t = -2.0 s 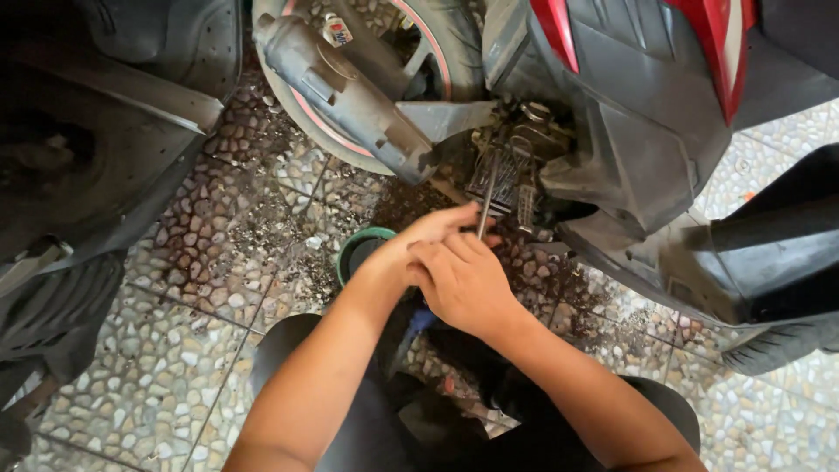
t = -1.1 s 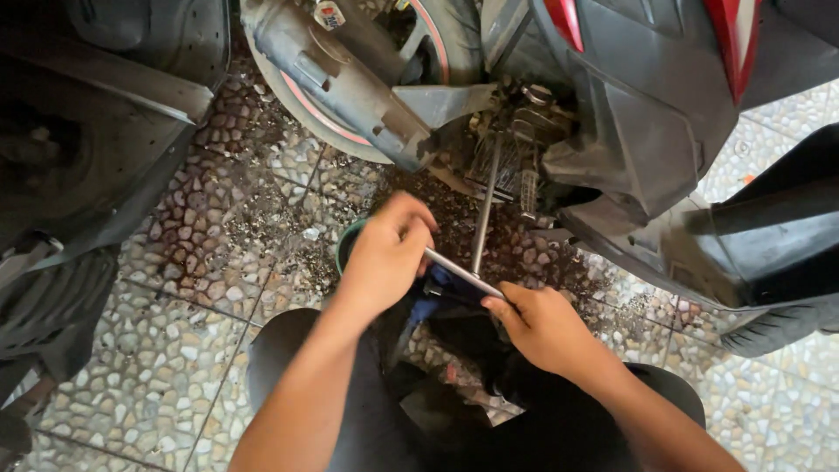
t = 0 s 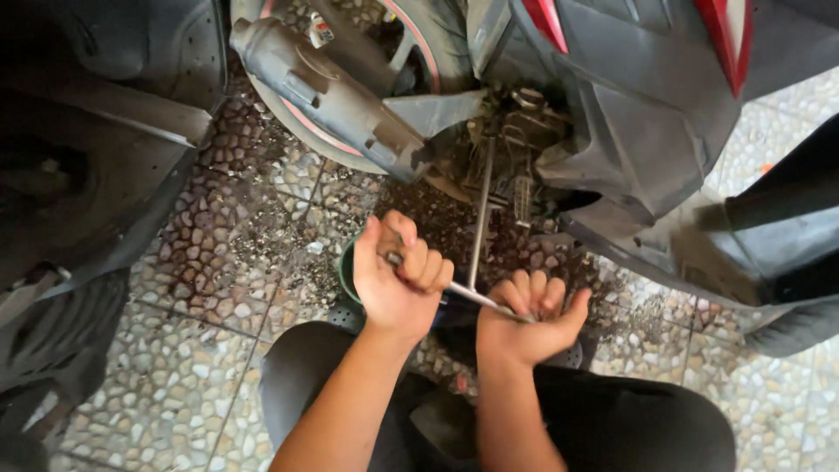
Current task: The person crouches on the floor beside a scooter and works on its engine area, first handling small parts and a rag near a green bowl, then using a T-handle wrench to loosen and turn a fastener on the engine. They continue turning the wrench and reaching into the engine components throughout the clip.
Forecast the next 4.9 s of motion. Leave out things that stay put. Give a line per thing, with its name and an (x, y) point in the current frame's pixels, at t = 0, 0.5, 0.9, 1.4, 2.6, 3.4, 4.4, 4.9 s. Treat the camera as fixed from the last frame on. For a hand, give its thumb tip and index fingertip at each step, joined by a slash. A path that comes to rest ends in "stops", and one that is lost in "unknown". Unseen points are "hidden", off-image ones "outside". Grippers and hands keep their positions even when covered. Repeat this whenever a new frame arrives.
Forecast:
metal T-handle socket wrench: (480, 233) (476, 239) (452, 223) (478, 261) (466, 224) (466, 226) (465, 226) (476, 220)
left hand: (374, 220)/(405, 246) (373, 240)/(403, 264) (377, 263)/(385, 274) (415, 284)/(427, 292) (479, 201)/(486, 211) (484, 198)/(484, 205) (429, 253)/(410, 270) (464, 223)/(448, 236)
right hand: (591, 293)/(547, 310) (581, 296)/(555, 320) (576, 242)/(553, 275) (526, 290)/(510, 316) (515, 291)/(490, 320) (520, 282)/(506, 312) (516, 284)/(512, 314) (512, 285)/(519, 302)

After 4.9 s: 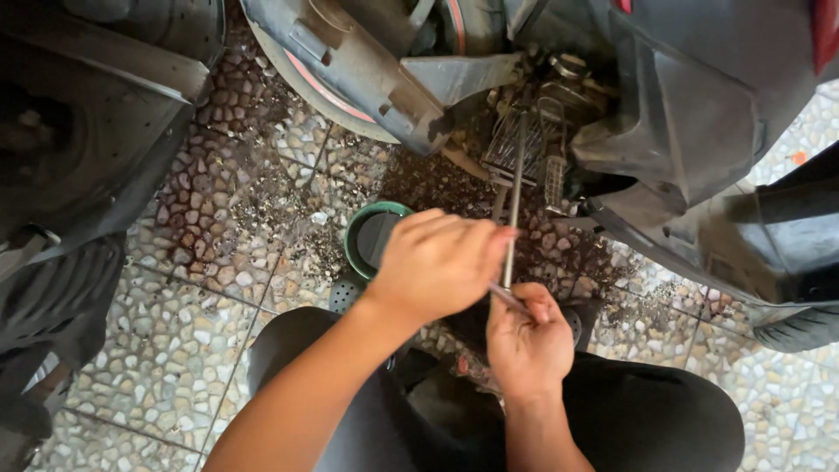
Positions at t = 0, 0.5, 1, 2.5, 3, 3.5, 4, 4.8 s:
metal T-handle socket wrench: (513, 223) (511, 228) (513, 232) (481, 210) (481, 205) (492, 204) (498, 218) (494, 212)
left hand: (506, 232)/(485, 245) (459, 234)/(456, 240) (453, 232)/(445, 263) (443, 256)/(454, 297) (432, 254)/(448, 284) (469, 267)/(478, 277) (481, 284)/(479, 266) (476, 275)/(473, 246)
right hand: (542, 292)/(550, 313) (566, 283)/(553, 313) (604, 268)/(575, 302) (402, 221)/(437, 240) (408, 202)/(438, 240) (500, 245)/(471, 258) (438, 245)/(478, 278) (424, 235)/(466, 256)

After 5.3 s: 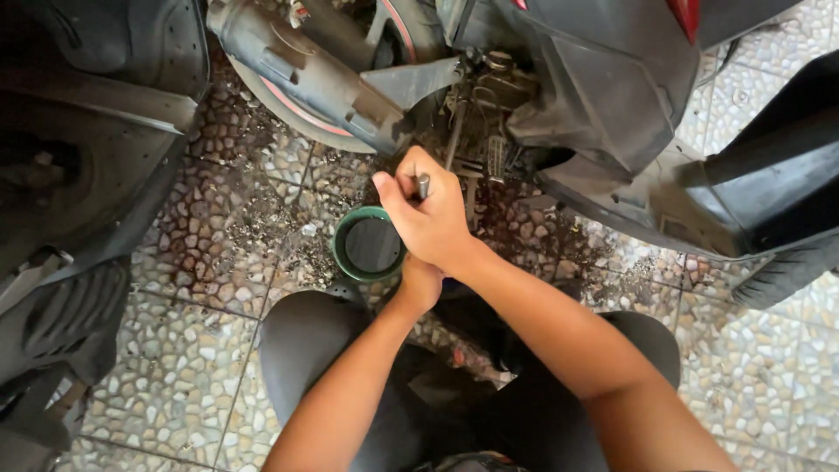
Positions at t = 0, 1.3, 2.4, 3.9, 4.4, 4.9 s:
metal T-handle socket wrench: (446, 177) (458, 190) (468, 190) (467, 191) (456, 179) (471, 203)
left hand: (434, 246)/(446, 247) (458, 187)/(438, 232) (452, 212)/(443, 247) (389, 224)/(395, 254) (446, 224)/(439, 205) (488, 259)/(479, 234)
right hand: (382, 180)/(410, 194) (441, 259)/(439, 282) (447, 264)/(444, 285) (455, 257)/(500, 270) (453, 252)/(475, 243) (479, 250)/(451, 247)

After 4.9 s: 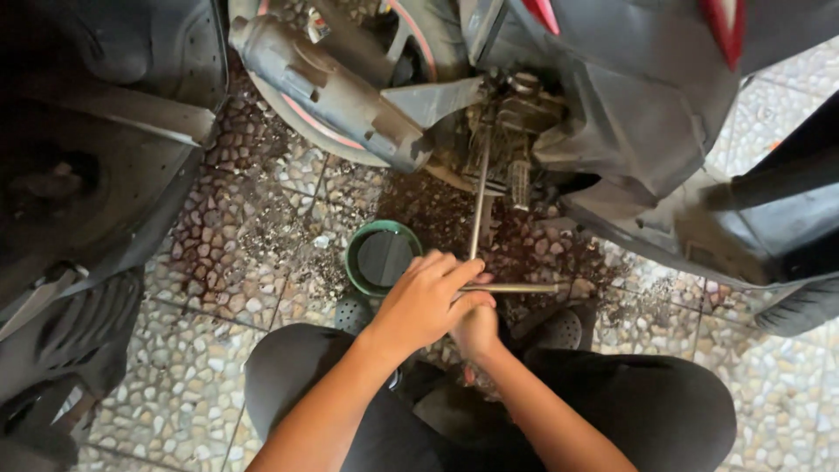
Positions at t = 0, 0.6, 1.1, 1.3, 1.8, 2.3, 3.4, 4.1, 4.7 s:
metal T-handle socket wrench: (476, 233) (476, 223) (458, 221) (459, 222) (467, 225) (481, 244) (471, 233) stops
left hand: (491, 301)/(482, 272) (576, 308)/(574, 294) (464, 236)/(439, 282) (464, 238)/(446, 282) (375, 216)/(381, 256) (410, 267)/(412, 292) (473, 252)/(474, 252) (470, 241)/(471, 243) (475, 229)/(483, 231)
right hand: (482, 279)/(453, 273) (434, 265)/(409, 297) (441, 294)/(423, 295) (456, 290)/(439, 300) (466, 294)/(483, 300) (485, 304)/(516, 312) (479, 317)/(495, 321) (477, 317)/(493, 321) (484, 312)/(490, 324)

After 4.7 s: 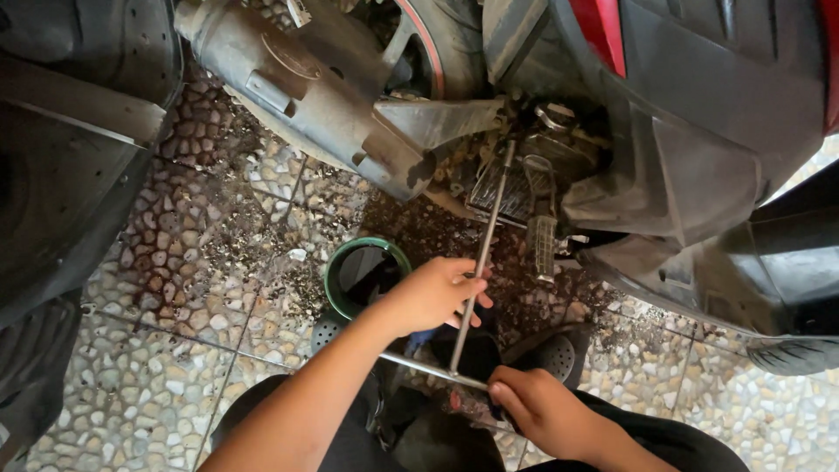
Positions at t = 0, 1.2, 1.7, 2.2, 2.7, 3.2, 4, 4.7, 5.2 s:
metal T-handle socket wrench: (476, 282) (488, 286) (495, 311) (504, 315) (480, 296) (475, 312) (463, 290) (471, 310) (472, 304)
left hand: (483, 284)/(490, 280) (455, 274)/(475, 292) (447, 331)/(426, 358) (440, 323)/(423, 368) (412, 296)/(401, 323) (403, 340)/(390, 352) (378, 297)/(386, 325) (394, 302)/(390, 328) (395, 306)/(397, 327)
right hand: (493, 386)/(498, 397) (479, 389)/(493, 380) (483, 396)/(500, 388) (502, 404)/(538, 381) (475, 386)/(500, 379) (462, 388)/(508, 386) (544, 322)/(517, 369) (533, 306)/(518, 353) (533, 299)/(524, 349)

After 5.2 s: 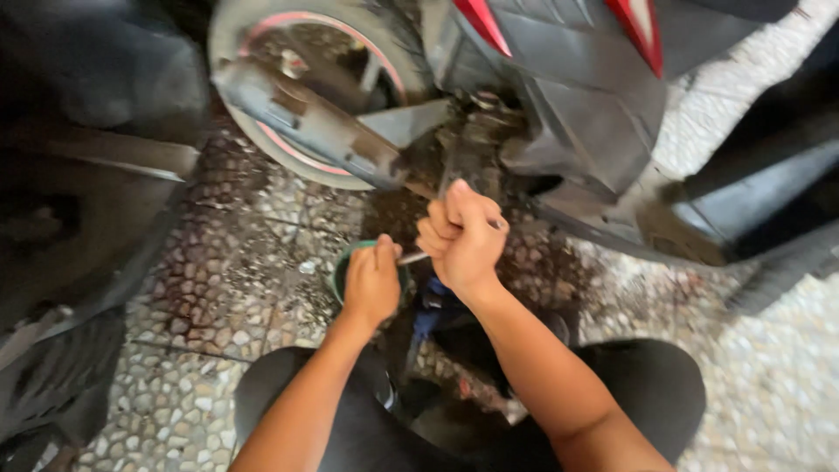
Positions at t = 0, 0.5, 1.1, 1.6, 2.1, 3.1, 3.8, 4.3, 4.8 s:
metal T-handle socket wrench: (439, 216) (426, 227) (437, 264) (431, 231) (452, 234) (476, 313) (477, 303) stops
left hand: (390, 237)/(396, 264) (419, 261)/(434, 291) (369, 217)/(392, 223) (399, 181)/(417, 189) (413, 179)/(430, 192) (438, 178)/(442, 169) (446, 182)/(455, 158) (445, 188)/(458, 159) (442, 191)/(462, 160)
right hand: (465, 182)/(470, 225) (354, 219)/(362, 231) (513, 284)/(519, 314) (515, 269)/(506, 282) (491, 291)/(488, 291) (468, 305)/(467, 312) (471, 295)/(468, 303) stops

